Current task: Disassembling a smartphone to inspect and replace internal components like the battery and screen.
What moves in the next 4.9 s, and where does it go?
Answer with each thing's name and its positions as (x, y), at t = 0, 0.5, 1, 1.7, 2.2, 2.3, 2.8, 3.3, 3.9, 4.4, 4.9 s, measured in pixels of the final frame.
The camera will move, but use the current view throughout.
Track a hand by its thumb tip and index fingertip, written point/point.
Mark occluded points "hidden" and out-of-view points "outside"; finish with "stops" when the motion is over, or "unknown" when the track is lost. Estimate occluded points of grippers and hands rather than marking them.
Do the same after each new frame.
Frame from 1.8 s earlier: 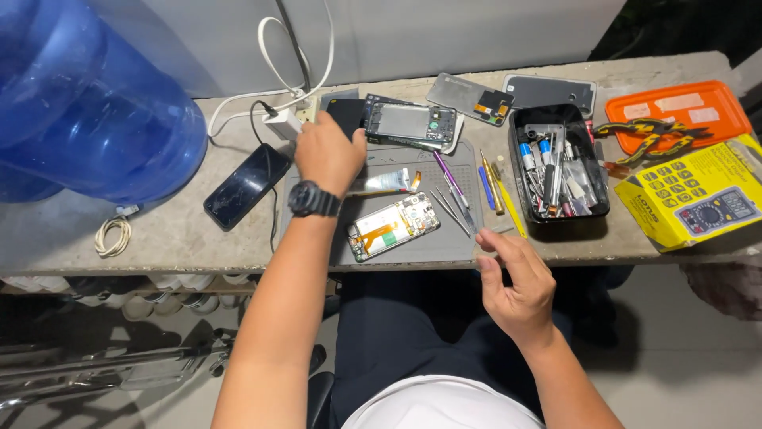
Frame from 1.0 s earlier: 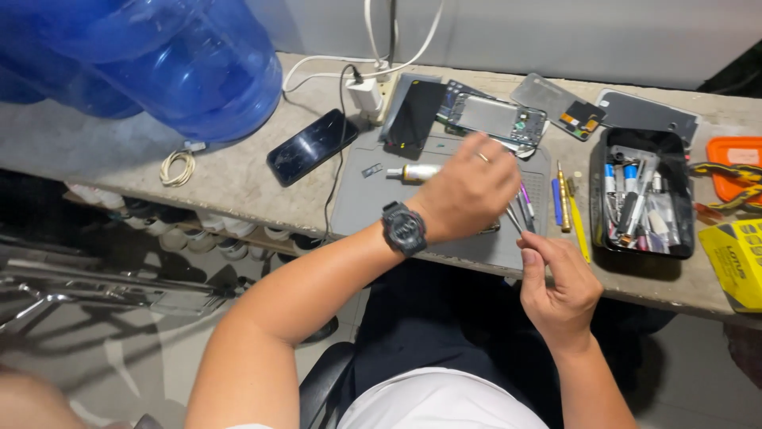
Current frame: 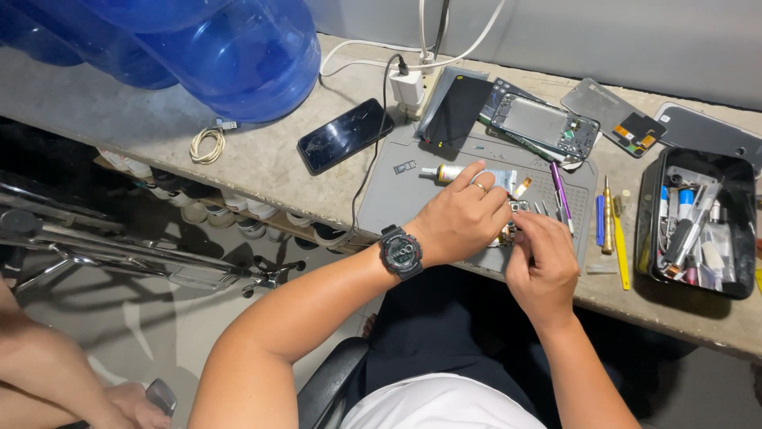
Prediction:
opened smartphone chassis with orange ribbon cable: (510, 224) (485, 232) (475, 239) (478, 240) (474, 240) (474, 239) (473, 239) (472, 239) (472, 232) (479, 226) (485, 227)
metal tweezers: (541, 210) (541, 210) (541, 210) (561, 215) (562, 222) stops
small orange flex connector: (522, 188) (522, 188) (522, 188) (522, 188) (522, 188) (522, 188) (522, 188) (522, 188) (541, 200) stops
left hand: (509, 207)/(500, 205) (482, 257)/(482, 200) (480, 248)/(474, 197) (481, 244)/(474, 195) (481, 242)/(474, 194) (481, 242)/(474, 193) (476, 243)/(474, 191) (476, 242)/(474, 191) (478, 243)/(472, 206) (480, 250)/(484, 217) (480, 251)/(495, 200)
right hand: (526, 228)/(513, 217) (550, 229)/(534, 213) (595, 244)/(592, 228) (567, 226)/(568, 218) (542, 233)/(532, 216) (543, 233)/(531, 216) (545, 229)/(540, 208) (546, 228)/(540, 209) (541, 228)/(536, 214) (513, 246)/(504, 236) (521, 255)/(509, 232)

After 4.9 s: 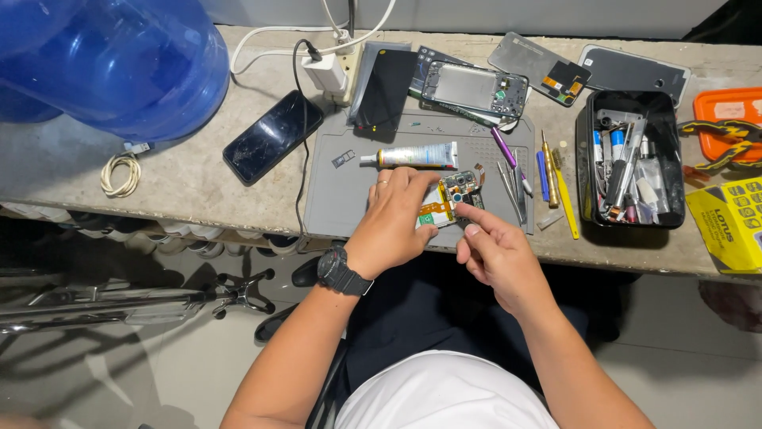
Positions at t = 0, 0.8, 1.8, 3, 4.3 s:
opened smartphone chassis with orange ribbon cable: (439, 201) (443, 201) (443, 199) (442, 199) (422, 182)
left hand: (431, 233)/(436, 179) (428, 232)/(437, 182) (429, 232)/(436, 180) (431, 232)/(432, 202) (423, 195)/(407, 187)
right hand: (471, 230)/(457, 208) (461, 228)/(455, 205) (450, 242)/(453, 207) (466, 221)/(456, 200) outside

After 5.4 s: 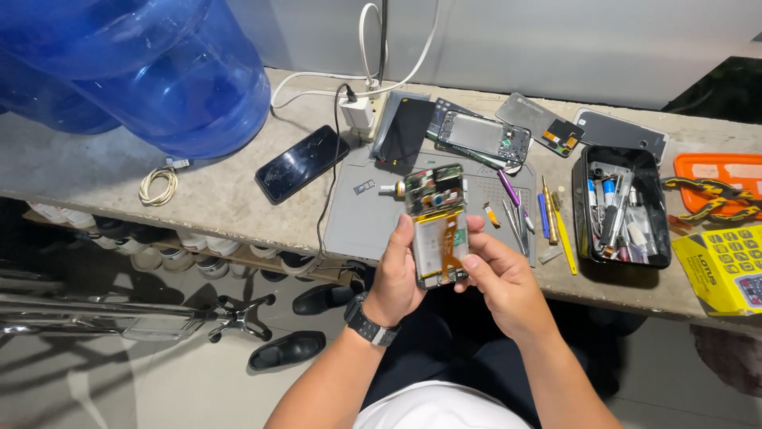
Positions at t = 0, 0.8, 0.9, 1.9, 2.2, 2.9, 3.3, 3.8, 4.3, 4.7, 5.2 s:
opened smartphone chassis with orange ribbon cable: (438, 226) (405, 214) (407, 213) (439, 219) (438, 223) (424, 220) (425, 220) (436, 216) (436, 216) stops
silver phone battery with yellow edges: (439, 241) (410, 226) (412, 226) (433, 230) (440, 232) (430, 235) (430, 237) (438, 234) stops
left hand: (401, 212)/(472, 214) (426, 231)/(427, 203) (414, 245)/(433, 211) (421, 261)/(443, 187) (416, 249)/(444, 192) (398, 221)/(447, 202) (392, 212)/(450, 201) (416, 215)/(463, 202) (413, 212)/(458, 201) (408, 197)/(463, 208) (413, 192)/(465, 211)
right hand: (465, 254)/(450, 232) (434, 255)/(432, 234) (435, 248)/(431, 236) (447, 238)/(444, 222) (456, 239)/(446, 234) (447, 232)/(446, 233) (458, 235)/(454, 243) (456, 234)/(461, 225) (455, 228)/(456, 234) (457, 231)/(456, 241) (467, 237)/(464, 249)

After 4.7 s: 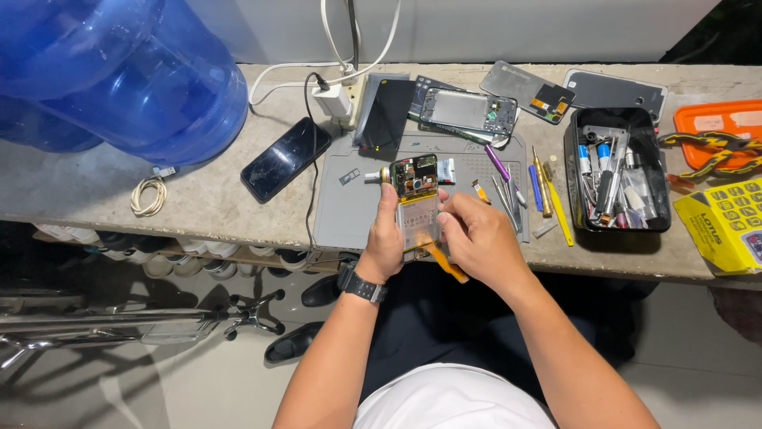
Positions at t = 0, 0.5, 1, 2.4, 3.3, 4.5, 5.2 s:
opened smartphone chassis with orange ribbon cable: (418, 206) (421, 208) (423, 195) (390, 192) (378, 183) (427, 220) (420, 218)
silver phone battery with yellow edges: (420, 220) (421, 224) (428, 226) (467, 236) (547, 244) (505, 240) (441, 238)
left hand: (386, 187)/(445, 191) (392, 180)/(449, 194) (395, 183)/(452, 189) (355, 187)/(419, 170) (350, 169)/(402, 166) (412, 209)/(408, 193) (464, 261)/(450, 220)
right hand: (439, 217)/(440, 227) (453, 220)/(451, 233) (450, 226)/(451, 228) (461, 242)/(472, 255) (536, 248)/(550, 233) (517, 236)/(499, 226) (455, 267)/(444, 226)

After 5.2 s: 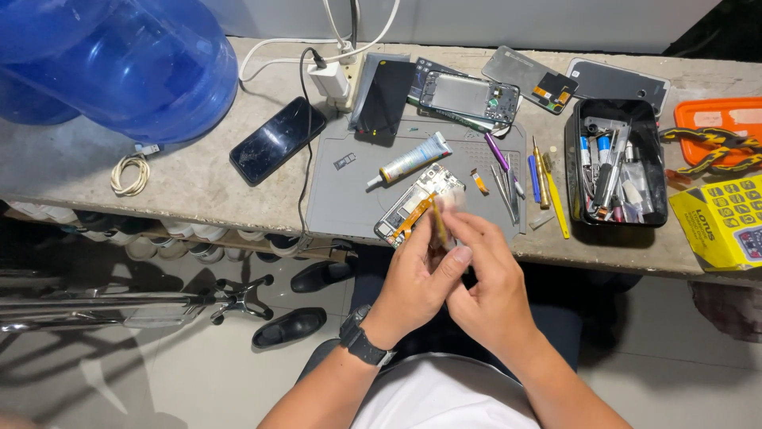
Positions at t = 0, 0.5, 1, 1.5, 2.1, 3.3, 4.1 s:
silver phone battery with yellow edges: (442, 226) (437, 244) (442, 243) (447, 246) (443, 248) (428, 240) (432, 238)
left hand: (465, 250)/(450, 207) (430, 231)/(449, 215) (437, 230)/(455, 213) (448, 232)/(469, 215) (442, 238)/(468, 220) (461, 251)/(454, 218) (456, 230)/(455, 217)
right hand: (454, 256)/(446, 214) (467, 238)/(473, 210) (467, 241)/(460, 228) (475, 237)/(478, 220) (503, 230)/(500, 216) (495, 240)/(487, 234) (468, 253)/(462, 251)

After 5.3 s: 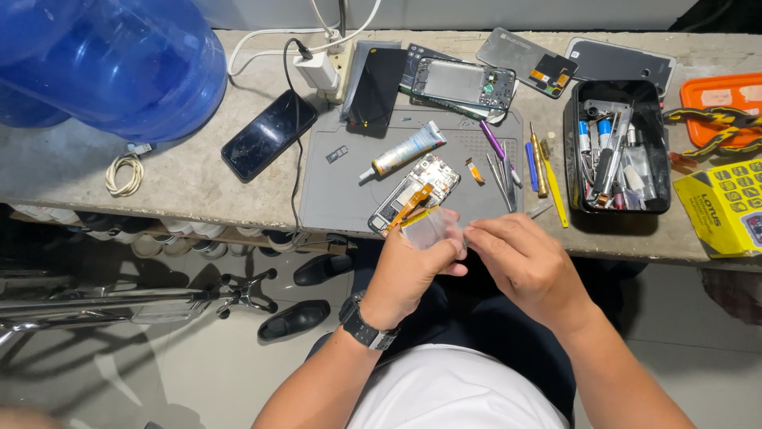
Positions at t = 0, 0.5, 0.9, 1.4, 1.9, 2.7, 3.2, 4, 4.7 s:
silver phone battery with yellow edges: (425, 230) (431, 229) (432, 228) (437, 230) (441, 229) (455, 243) (459, 244) (452, 237) (449, 236)
left hand: (461, 245)/(455, 216) (462, 241)/(459, 219) (459, 234)/(454, 216) (460, 238)/(456, 220) (456, 234)/(453, 217) (463, 238)/(472, 232) (464, 241)/(472, 233) (462, 243)/(465, 229) (462, 242)/(463, 226)
right hand: (477, 234)/(466, 236) (477, 242)/(467, 237) (471, 238)/(462, 234) (474, 245)/(466, 239) (473, 240)/(461, 240) (483, 221)/(471, 232) (487, 221)/(470, 232) (490, 231)/(476, 235) (467, 237)/(467, 221)

